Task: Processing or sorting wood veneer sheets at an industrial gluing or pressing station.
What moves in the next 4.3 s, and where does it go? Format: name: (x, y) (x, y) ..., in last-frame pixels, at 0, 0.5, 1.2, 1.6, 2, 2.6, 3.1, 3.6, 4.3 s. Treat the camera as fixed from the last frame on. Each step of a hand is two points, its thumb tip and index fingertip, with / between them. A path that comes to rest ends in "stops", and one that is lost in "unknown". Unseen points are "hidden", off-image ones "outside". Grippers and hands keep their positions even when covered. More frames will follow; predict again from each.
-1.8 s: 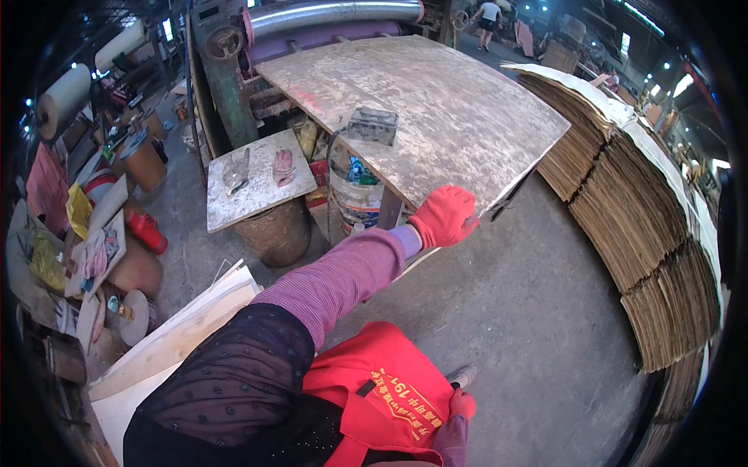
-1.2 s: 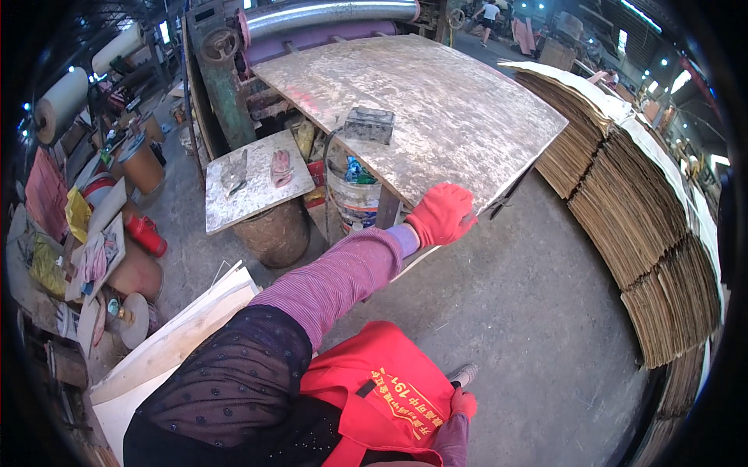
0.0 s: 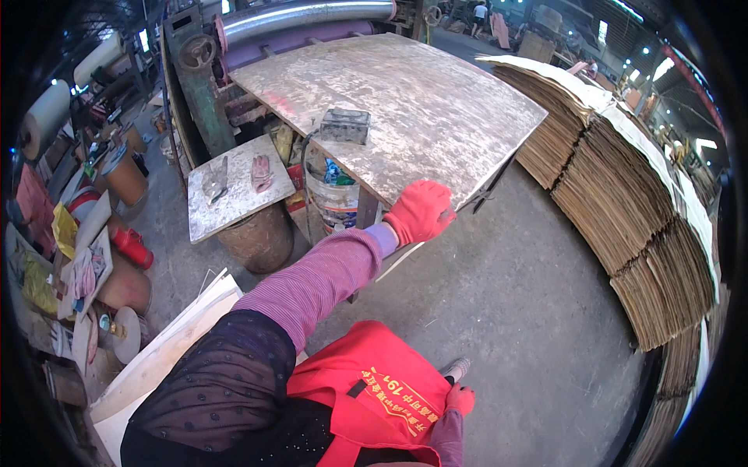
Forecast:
left hand: (452, 214)/(448, 203) (452, 214)/(447, 203) (430, 193)/(433, 181) (435, 190)/(441, 172) (441, 199)/(445, 178) unknown
right hand: (458, 383)/(461, 392) (453, 383)/(456, 390) (450, 397)/(459, 399) (441, 424)/(449, 428) (438, 420)/(442, 420) (387, 393)/(390, 394) (382, 390)/(386, 390) (385, 386)/(387, 388) (387, 386)/(389, 386)

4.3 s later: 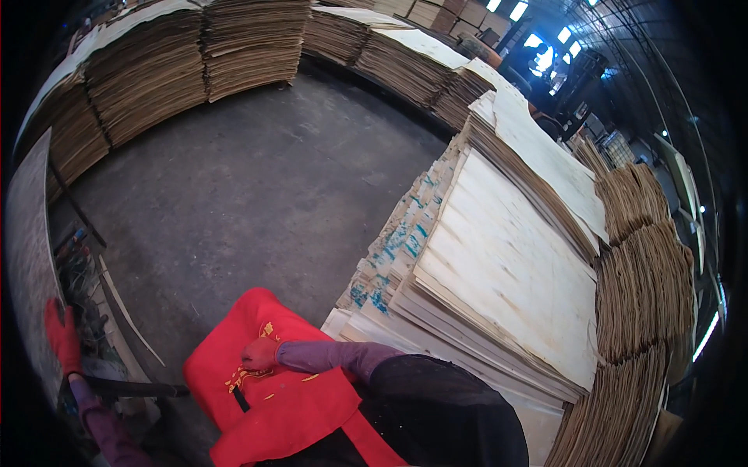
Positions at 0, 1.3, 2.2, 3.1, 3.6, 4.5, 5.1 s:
left hand: (64, 310)/(52, 300) (65, 312)/(53, 302) (62, 312)/(52, 303) (65, 318)/(53, 309) (72, 303)/(60, 302) (158, 322)/(137, 309) (248, 371)/(243, 370)
right hand: (245, 364)/(247, 360) (247, 369)/(251, 365) (244, 366)/(247, 363) (246, 372)/(249, 367) (249, 361)/(250, 357) (246, 353)/(247, 351) (237, 328)/(234, 319)

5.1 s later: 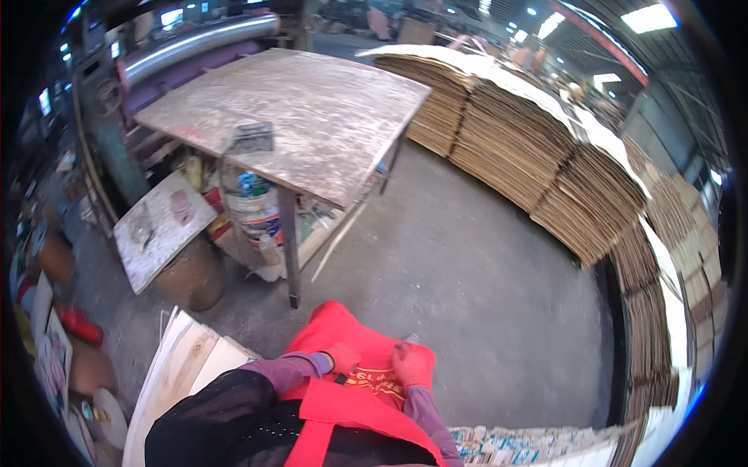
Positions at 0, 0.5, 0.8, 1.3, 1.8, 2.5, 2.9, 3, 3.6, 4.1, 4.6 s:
right hand: (398, 352)/(403, 348) (415, 360)/(418, 357) stops

